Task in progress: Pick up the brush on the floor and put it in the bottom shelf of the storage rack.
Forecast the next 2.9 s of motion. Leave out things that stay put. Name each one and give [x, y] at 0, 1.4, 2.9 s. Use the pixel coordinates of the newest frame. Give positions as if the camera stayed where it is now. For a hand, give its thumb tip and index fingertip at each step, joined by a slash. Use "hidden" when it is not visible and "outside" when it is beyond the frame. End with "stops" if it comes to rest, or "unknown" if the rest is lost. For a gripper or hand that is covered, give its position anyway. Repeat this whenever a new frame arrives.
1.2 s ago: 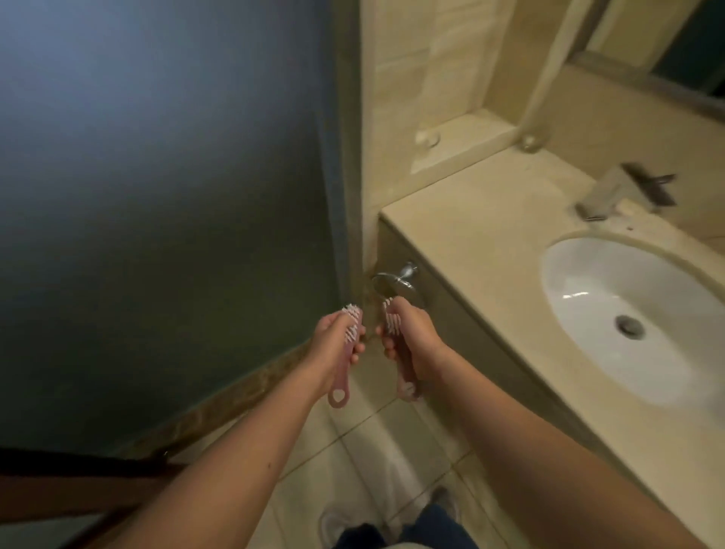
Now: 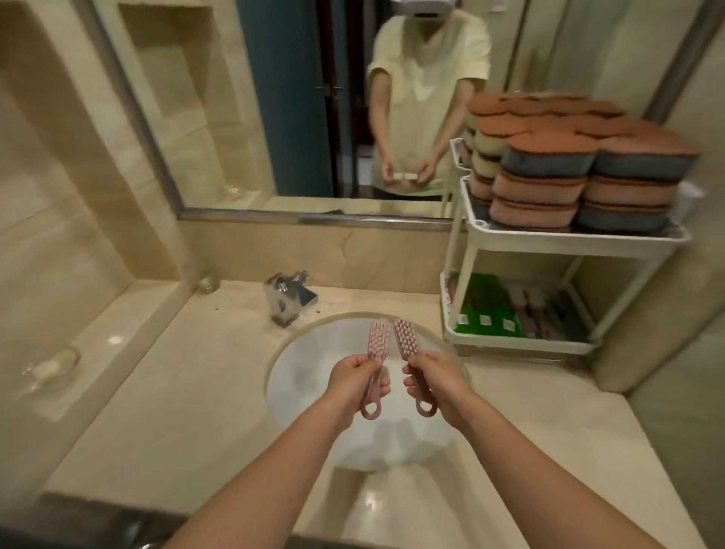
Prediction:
pink scrub brush: [375, 368] [532, 312] [561, 310]
dark pink scrub brush: [416, 367] [560, 306] [583, 318]
left hand: [377, 361]/[379, 366] [531, 312]/[531, 310] [561, 315]/[565, 312]
right hand: [412, 363]/[405, 365] [562, 319]/[556, 306] [585, 339]/[584, 341]

